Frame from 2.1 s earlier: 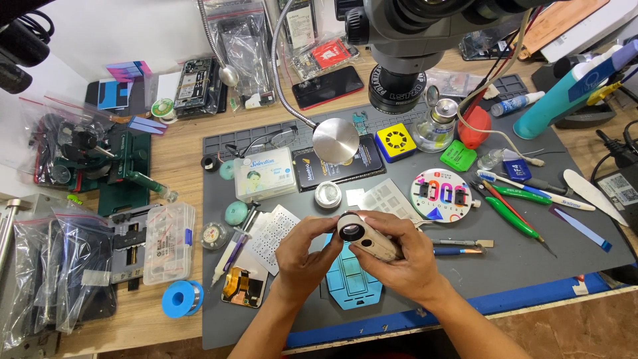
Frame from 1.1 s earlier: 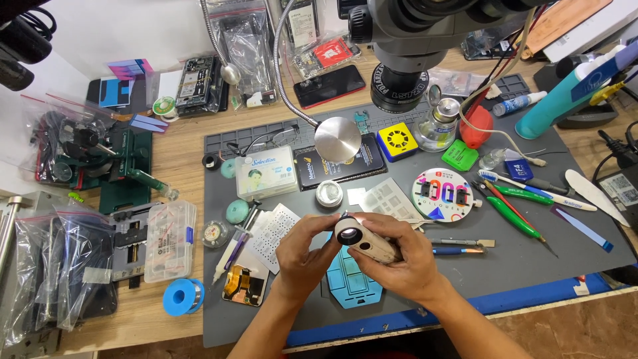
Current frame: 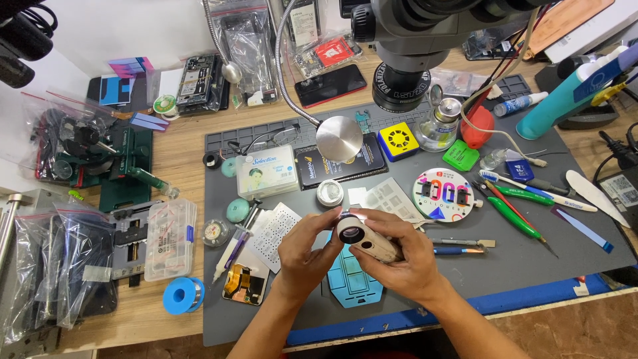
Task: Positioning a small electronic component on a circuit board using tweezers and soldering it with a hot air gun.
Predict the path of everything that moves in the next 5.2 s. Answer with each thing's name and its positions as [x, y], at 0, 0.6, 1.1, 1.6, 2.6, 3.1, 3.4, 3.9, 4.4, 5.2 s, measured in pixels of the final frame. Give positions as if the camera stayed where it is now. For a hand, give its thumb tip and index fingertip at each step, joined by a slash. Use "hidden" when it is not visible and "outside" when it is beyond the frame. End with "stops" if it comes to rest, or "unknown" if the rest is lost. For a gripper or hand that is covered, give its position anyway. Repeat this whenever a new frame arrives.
white handheld magnifier: [367, 241] [367, 241] [365, 240] [367, 241] [548, 200] [563, 201] [568, 199] [567, 205] [561, 212] [552, 225]
tiny dark chip: hidden hidden hidden hidden [356, 243] [349, 261] stops
metal tweezers: hidden hidden hidden hidden [383, 223] [383, 223] [383, 223] [383, 223] [383, 223] [369, 217]
left hand: [345, 228]/[338, 211] [343, 226]/[337, 211] [346, 229]/[339, 213] [346, 230]/[340, 213] [353, 249]/[356, 241] [347, 267]/[347, 256] [349, 273]/[348, 259] [348, 273]/[350, 262] [310, 255]/[310, 246] [303, 271]/[304, 251]
right hand: [353, 254]/[367, 225] [352, 254]/[367, 224] [352, 253]/[366, 224] [354, 253]/[368, 224] [536, 197]/[546, 192] [549, 199]/[569, 191] [554, 196]/[573, 189] [556, 204]/[570, 197] [506, 213]/[506, 200] [384, 224]/[381, 218]

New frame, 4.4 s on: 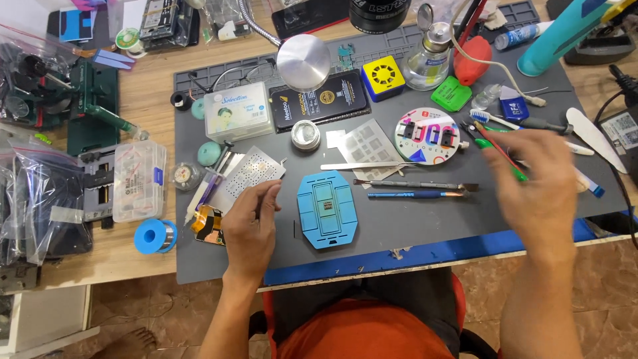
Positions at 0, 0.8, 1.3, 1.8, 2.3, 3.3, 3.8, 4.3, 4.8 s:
white handheld magnifier: [552, 150] [541, 162] stops
metal tweezers: [362, 166] [342, 154] [79, 251] [62, 269] [250, 194] [262, 196] stops
purple flux syringe with black plunger: [210, 184] [210, 184] [206, 189] [226, 152] [392, 182] [363, 177] [355, 181] stops
left hand: [276, 192]/[277, 184] [264, 207]/[266, 186] [43, 262]/[71, 232] [51, 265]/[33, 245] [247, 192]/[244, 172] [271, 194]/[264, 181] stops
right hand: [489, 149]/[491, 134] [355, 161]/[352, 154] [249, 171]/[202, 177] [232, 166]/[227, 148] [441, 257]/[391, 179] [382, 150]/[369, 200] [360, 159]/[358, 201] [353, 166]/[356, 201] [353, 167]/[358, 201]

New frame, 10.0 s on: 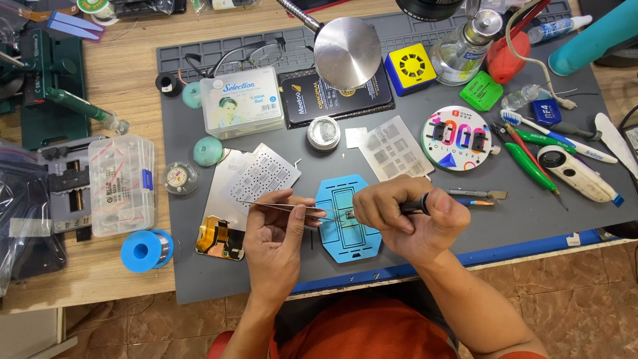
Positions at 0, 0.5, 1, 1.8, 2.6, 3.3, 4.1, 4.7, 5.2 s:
metal tweezers: [285, 206] [286, 206] [286, 206] [284, 207] [283, 210] [288, 213] [289, 214] stops
purple flux syringe with black plunger: [403, 206] [408, 206] [406, 207] [438, 198] [440, 161] [405, 152] stops
left hand: [299, 210]/[292, 194] [300, 210]/[292, 195] [300, 210]/[292, 194] [299, 210]/[291, 195] [287, 211]/[274, 187] [300, 216]/[292, 192] [302, 217]/[294, 193] [303, 218]/[293, 194] [304, 220]/[298, 204]
right hand: [430, 199]/[408, 229] [438, 198]/[414, 228] [434, 200]/[412, 232] [501, 180]/[442, 221] [436, 173]/[438, 146] [414, 147]/[421, 126] [441, 152]/[440, 145] stops

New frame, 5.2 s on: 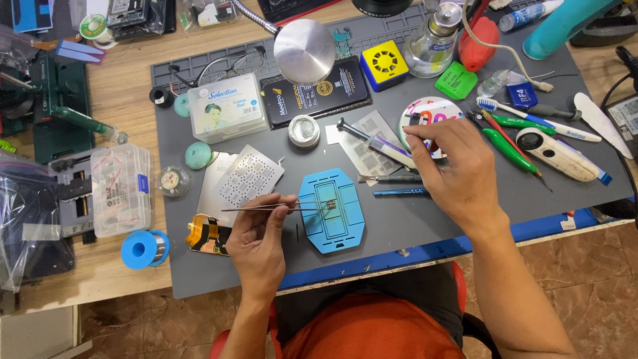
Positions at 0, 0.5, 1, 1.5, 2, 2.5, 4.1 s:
left hand: [284, 210]/[278, 196] [283, 211]/[280, 200] [285, 211]/[282, 201] [287, 211]/[282, 199] [287, 210]/[283, 200] [287, 211]/[283, 203] [290, 214]/[287, 206]
right hand: [411, 139]/[408, 130] [407, 148]/[405, 142] [351, 211]/[348, 201] [350, 208]/[339, 200] [350, 208]/[339, 200] [370, 200]/[360, 188] unknown

